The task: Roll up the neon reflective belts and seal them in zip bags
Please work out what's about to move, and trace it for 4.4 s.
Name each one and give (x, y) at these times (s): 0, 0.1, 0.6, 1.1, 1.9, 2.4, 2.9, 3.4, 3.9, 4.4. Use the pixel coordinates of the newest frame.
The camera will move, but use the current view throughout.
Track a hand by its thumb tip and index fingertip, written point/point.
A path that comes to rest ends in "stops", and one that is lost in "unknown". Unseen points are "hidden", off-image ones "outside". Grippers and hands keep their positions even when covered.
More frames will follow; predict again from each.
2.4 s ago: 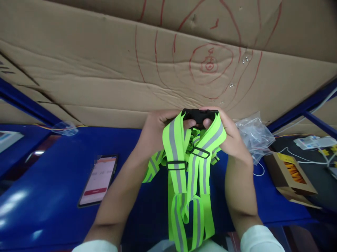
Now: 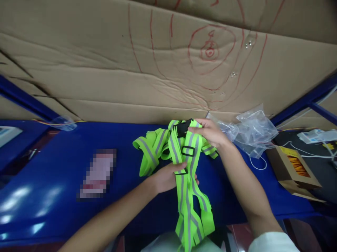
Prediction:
neon green reflective belt with black buckle: (189, 174) (190, 175) (193, 191) (199, 182) (201, 193) (198, 191) (198, 192) (197, 187) stops
left hand: (187, 164)/(195, 170) (189, 178)/(200, 177) (197, 213)/(204, 204) (185, 236)/(208, 208) (208, 186)/(209, 176) (201, 178)/(205, 179) (208, 185)/(207, 177) (208, 198)/(212, 190) (203, 202)/(212, 191) (202, 174)/(208, 171)
right hand: (186, 128)/(186, 126) (193, 130)/(193, 128) (204, 148)/(207, 148) (213, 157)/(213, 154) (209, 174)/(208, 157) (200, 169)/(195, 154) (199, 163)/(199, 168) (199, 159)/(199, 163) (201, 155)/(200, 158) (200, 158)/(200, 158)

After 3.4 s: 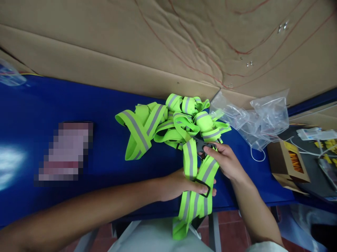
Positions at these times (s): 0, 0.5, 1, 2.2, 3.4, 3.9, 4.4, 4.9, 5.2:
neon green reflective belt with black buckle: (197, 178) (199, 181) (197, 181) (198, 182) (201, 185) (197, 180) (189, 182) (197, 177) (202, 173)
left hand: (212, 194)/(214, 183) (206, 198)/(214, 184) (207, 166)/(210, 161) (204, 194)/(208, 188) (201, 209)/(209, 208) (207, 194)/(209, 206) (205, 188)/(205, 192) (203, 197)/(205, 196) (200, 198)/(199, 199)
right hand: (204, 148)/(202, 151) (207, 143)/(204, 146) (206, 147)/(204, 146) (200, 153)/(196, 149) (202, 173)/(196, 169) (199, 164)/(189, 153) (190, 175)/(187, 155) (202, 162)/(195, 151) (213, 157)/(203, 148)

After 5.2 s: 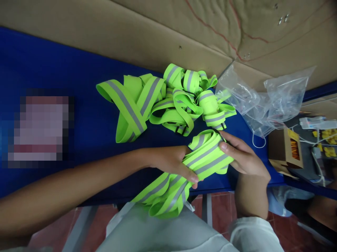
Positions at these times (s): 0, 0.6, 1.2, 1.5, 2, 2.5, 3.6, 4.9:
neon green reflective belt with black buckle: (203, 160) (197, 156) (193, 156) (197, 158) (198, 160) (202, 160) (202, 152) (210, 143)
left hand: (200, 185)/(198, 184) (200, 174)/(199, 178) (203, 180)/(206, 173) (206, 181)/(208, 172) (207, 198)/(209, 178) (209, 186)/(207, 175) (202, 175)/(204, 163) (210, 172)/(203, 168)
right hand: (217, 143)/(205, 133) (201, 139)/(196, 128) (191, 161)/(189, 136) (199, 153)/(194, 135) (201, 149)/(195, 136) (207, 144)/(200, 134) (210, 134)/(201, 127) (223, 131)/(225, 116)

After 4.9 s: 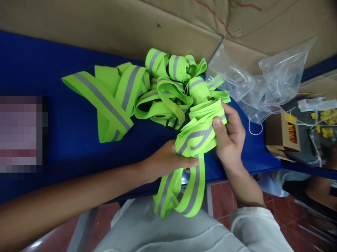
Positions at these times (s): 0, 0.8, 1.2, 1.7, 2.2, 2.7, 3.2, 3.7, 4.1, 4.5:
neon green reflective belt with black buckle: (201, 134) (190, 145) (187, 139) (192, 134) (198, 135) (196, 137) (191, 134) (186, 135) (191, 132) (195, 130)
left hand: (203, 165)/(196, 161) (189, 165)/(185, 163) (189, 160)/(187, 156) (203, 161)/(202, 146) (199, 157)/(203, 159) (189, 166)/(196, 170) (188, 153)/(188, 158) (189, 154)/(189, 162) (192, 159)/(193, 162) (192, 157)/(189, 162)
right hand: (214, 120)/(216, 103) (202, 124)/(200, 113) (178, 155)/(184, 115) (184, 140)/(195, 110) (200, 132)/(198, 117) (213, 121)/(194, 129) (203, 119)/(201, 108) (179, 157)/(180, 115) (191, 144)/(186, 120) (205, 132)/(188, 125)

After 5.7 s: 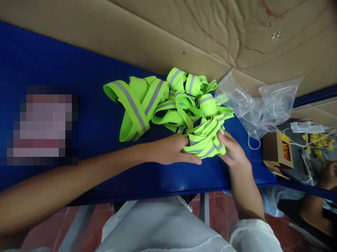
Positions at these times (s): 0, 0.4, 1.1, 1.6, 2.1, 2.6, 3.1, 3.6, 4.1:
neon green reflective belt with black buckle: (205, 139) (211, 135) (209, 129) (203, 134) (206, 136) (207, 136) (252, 122) (283, 122) (280, 131)
clear plastic zip bag: (234, 93) (234, 93) (234, 93) (234, 93) (234, 93) (234, 93) (234, 93) (244, 96) (215, 119)
left hand: (202, 163)/(201, 157) (203, 153)/(193, 139) (200, 141)/(203, 123) (192, 116)/(198, 120) (198, 122)/(192, 129) (202, 148)/(195, 120) (204, 139)/(200, 110) (255, 97)/(254, 83) (204, 131)/(210, 112)
right hand: (215, 132)/(202, 125) (221, 134)/(210, 119) (203, 142)/(215, 124) (196, 149)/(211, 132) (199, 150)/(212, 132) (197, 151)/(196, 131) (235, 126)/(245, 116) (275, 118)/(282, 111) (266, 138)/(266, 117)

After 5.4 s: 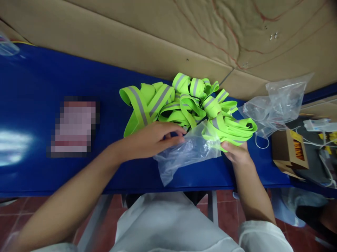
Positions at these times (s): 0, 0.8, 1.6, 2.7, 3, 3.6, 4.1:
neon green reflective belt with black buckle: (231, 132) (221, 132) (209, 141) (200, 142) (199, 144) (193, 147) (196, 141)
clear plastic zip bag: (187, 150) (184, 137) (169, 145) (168, 148) (168, 149) (169, 150) (164, 147)
left hand: (186, 139)/(186, 137) (190, 135)/(185, 112) (190, 159)/(202, 128) (193, 162)/(194, 122) (188, 165)/(190, 134) (195, 167)/(190, 139) (187, 162)/(192, 124)
right hand: (221, 143)/(216, 122) (213, 143)/(208, 131) (204, 154)/(199, 141) (197, 154)/(197, 134) (198, 152)/(197, 138) (191, 156)/(197, 148) (194, 142)/(198, 138)

